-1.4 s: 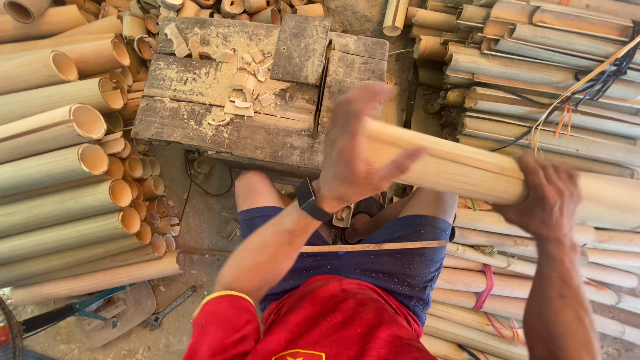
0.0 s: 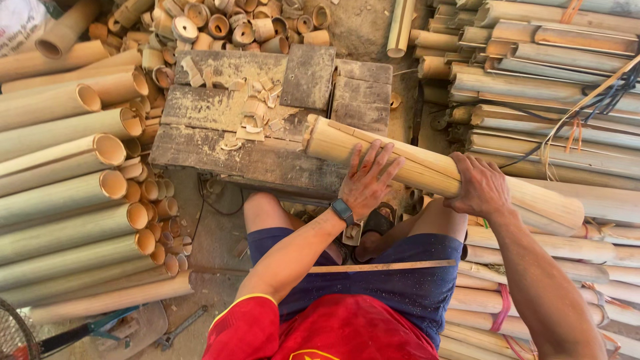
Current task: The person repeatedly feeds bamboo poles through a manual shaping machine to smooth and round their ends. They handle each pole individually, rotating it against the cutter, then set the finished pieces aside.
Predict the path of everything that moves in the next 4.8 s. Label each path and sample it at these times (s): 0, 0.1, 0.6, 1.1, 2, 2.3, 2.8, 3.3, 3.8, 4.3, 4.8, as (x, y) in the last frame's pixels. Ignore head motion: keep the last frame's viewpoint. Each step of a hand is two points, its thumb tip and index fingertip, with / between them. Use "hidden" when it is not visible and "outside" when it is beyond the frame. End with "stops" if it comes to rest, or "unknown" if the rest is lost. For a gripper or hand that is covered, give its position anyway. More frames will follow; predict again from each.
wide split bamboo tube: (445, 175) (443, 173) (436, 159) (440, 146) (441, 133) (441, 139) (448, 133) (434, 141) (444, 150) (410, 208) (418, 189)
thin bamboo measuring stick: (440, 162) (436, 158) (439, 151) (449, 140) (468, 117) (481, 129) (483, 118) (470, 128) (477, 133) (442, 176) (453, 154)
short bamboo ring: hidden hidden hidden hidden hidden hidden hidden (309, 126) (311, 127) (289, 198) (288, 152)
left hand: (390, 187)/(402, 157) (387, 182)/(395, 154) (389, 172)/(393, 139) (398, 163)/(401, 132) (403, 159)/(399, 126) (388, 145)/(391, 118) (406, 158)/(397, 118) (394, 157)/(390, 122) (383, 152)/(387, 119) (278, 178)/(291, 172) (279, 130)/(283, 137)
right hand: (446, 201)/(452, 157) (443, 200)/(447, 157) (448, 190)/(445, 143) (455, 177)/(461, 140) (480, 170)/(486, 126) (478, 168)/(492, 147) (470, 153)/(488, 136) (463, 173)/(483, 146) (471, 173)/(489, 149) (474, 227)/(477, 196) (451, 222)/(454, 201)

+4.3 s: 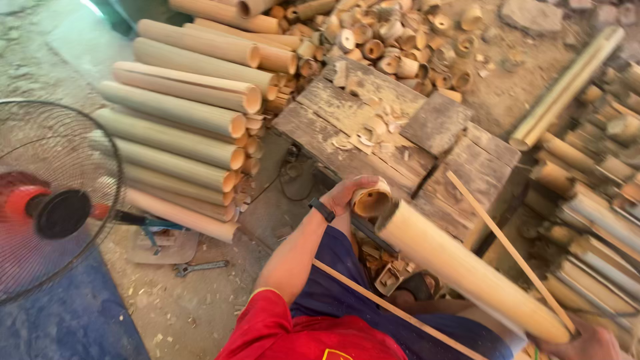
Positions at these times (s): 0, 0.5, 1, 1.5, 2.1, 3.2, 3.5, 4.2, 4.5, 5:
wide split bamboo tube: (475, 272) (498, 257) (450, 213) (246, 93) (227, 47) stops
thin bamboo measuring stick: (520, 262) (547, 247) (505, 218) (462, 188) (573, 292) (577, 358) outside outside outside (460, 255)
wide pale bamboo tube: (624, 336) (624, 336) (624, 336) (624, 336) (624, 336) outside outside outside (507, 253) (467, 265)
short bamboo ring: (370, 200) (397, 160) hidden hidden hidden hidden hidden hidden hidden hidden
left hand: (373, 178)/(382, 179) (404, 138)/(397, 146) (463, 288)/(456, 244) (252, 104)/(241, 100) (408, 212)/(407, 196) (409, 299)/(411, 287) (390, 294)/(390, 281) (450, 305)/(458, 285) (457, 167)/(475, 166) (365, 161)/(374, 151)
right hand: (531, 328)/(548, 301) (510, 309)/(522, 292) (480, 272)/(495, 260) (475, 246)/(471, 261) (562, 332)/(551, 335) (569, 329)/(555, 352) (577, 323)/(563, 345) outside outside (487, 296)/(505, 278)

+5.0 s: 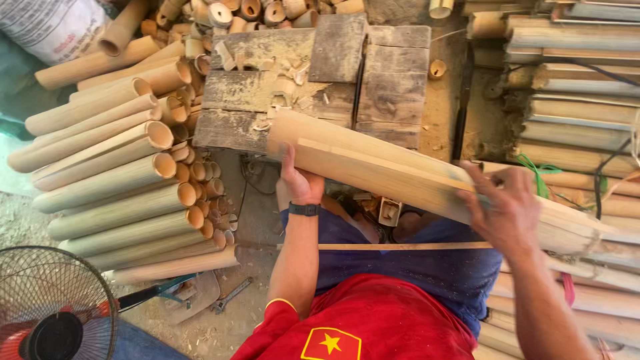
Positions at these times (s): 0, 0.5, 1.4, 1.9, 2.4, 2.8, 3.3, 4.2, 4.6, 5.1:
thin bamboo measuring stick: (420, 175) (395, 171) (395, 180) (452, 147) (468, 117) (474, 101) (480, 82) (506, 78) stops
wide pale bamboo tube: (430, 180) (420, 179) (438, 181) (473, 165) (482, 131) (488, 114) (491, 99) (493, 100) (493, 103) (495, 97)
left hand: (285, 148)/(292, 131) (268, 154)/(263, 146) (277, 162)/(271, 141) (330, 151)/(287, 138) (399, 145)/(415, 120) (403, 130)/(415, 104) (406, 103)/(416, 78) (405, 118)/(414, 79) (407, 115)/(416, 84) (414, 117)/(415, 79)
right hand: (463, 196)/(468, 170) (421, 182)/(426, 160) (431, 199)/(441, 173) (483, 194)/(497, 144) (491, 159)/(494, 109) (498, 146)/(499, 95) (505, 125)/(527, 87) (514, 138)/(534, 76) (527, 135)/(539, 77) (532, 126)/(536, 73)

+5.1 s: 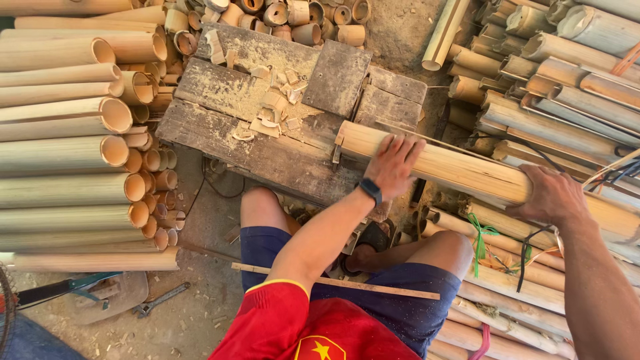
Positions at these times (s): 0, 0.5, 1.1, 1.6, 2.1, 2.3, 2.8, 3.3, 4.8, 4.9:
thin bamboo measuring stick: (495, 162) hidden hidden hidden hidden (484, 210) (630, 275) (483, 224) (396, 230) (399, 231)
wide pale bamboo tube: (485, 180) (488, 175) (487, 181) (484, 181) (492, 197) (469, 233) (508, 169) (414, 195) (400, 233) (403, 237)
left hand: (408, 174)/(421, 141) (408, 165)/(416, 136) (402, 158)/(419, 131) (405, 165)/(426, 132) (405, 192)/(418, 149) (404, 230)/(413, 197) (447, 228)/(446, 167) (375, 187)/(377, 164) (321, 198)/(326, 184) (332, 200)/(333, 186)
right hand: (507, 214)/(523, 168) (498, 208)/(528, 168) (499, 201)/(527, 173) (503, 188)/(526, 179) (505, 178)/(511, 189) (505, 209)/(511, 218) (615, 294)/(600, 284) (518, 285)/(524, 271) (415, 264)/(443, 231) (429, 259)/(448, 229)

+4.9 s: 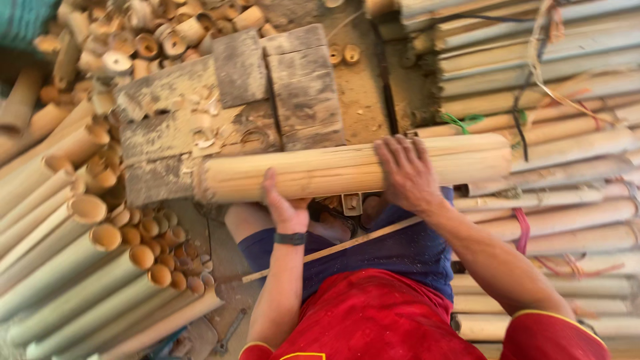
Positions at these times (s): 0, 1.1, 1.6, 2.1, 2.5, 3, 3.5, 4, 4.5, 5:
thin bamboo measuring stick: (345, 167) (400, 122) (386, 114) (387, 102) (393, 80) (409, 67) (408, 70) (404, 57) (413, 61) (415, 56)
wide pale bamboo tube: (352, 170) (405, 136) (395, 121) (393, 107) (395, 95) (396, 94) (397, 90) (395, 80) (399, 84) (402, 84)
left hand: (271, 175)/(276, 164) (225, 107)/(191, 97) (348, 148)/(337, 119) (343, 137)/(336, 106) (347, 128)/(334, 103) (349, 130)/(327, 85) (353, 124)/(328, 90) (343, 120)/(323, 78) (334, 114)/(327, 81) (340, 129)/(325, 89)
right hand: (386, 176)/(379, 139) (430, 169)/(439, 121) (415, 142)/(402, 95) (418, 131)/(403, 82) (417, 118)/(407, 75) (420, 109)/(432, 59) (434, 111)/(429, 62) (417, 105)/(431, 59) (424, 97)/(445, 73) (412, 70)/(435, 59)

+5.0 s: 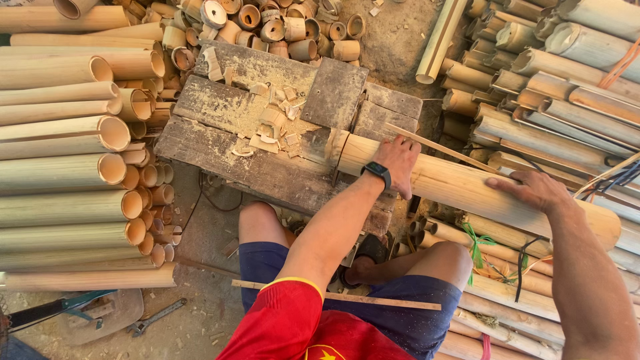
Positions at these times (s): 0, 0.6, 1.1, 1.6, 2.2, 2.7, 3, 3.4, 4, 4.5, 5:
thin bamboo measuring stick: (495, 172) (471, 199) (481, 229) (449, 249) (448, 272) (482, 308) (487, 308) (467, 312) (487, 225) (495, 233) (470, 309)
wide pale bamboo tube: (478, 192) (446, 233) (231, 143) (109, 133) (177, 31) (177, 31) (177, 31) (177, 31) (177, 31) (177, 31) hidden
short bamboo ring: (335, 148) (320, 168) (320, 168) (320, 168) (320, 168) (309, 118) hidden hidden hidden hidden hidden
slender greenish bamboo pole: hidden hidden hidden hidden hidden hidden (579, 255) (579, 255) (579, 255) (597, 256) (514, 305)
left hand: (404, 196)/(409, 154) (379, 255)/(383, 199) (254, 209)/(230, 183) (130, 153)/(106, 158) (270, 131)/(264, 123) (298, 110)/(302, 106) (396, 256)/(405, 222) outside (365, 296)/(373, 284) (337, 279)/(337, 271) (489, 313)/(476, 321)
right hand: (490, 184)/(507, 183) (507, 213)/(526, 221) (506, 264)/(510, 275) (469, 275)/(469, 286) (467, 294)/(473, 301) (489, 321)/(491, 334) (489, 315)/(488, 335) (460, 315)/(457, 333) (477, 224)/(487, 233) (482, 222)/(508, 215) (477, 354)/(522, 351)

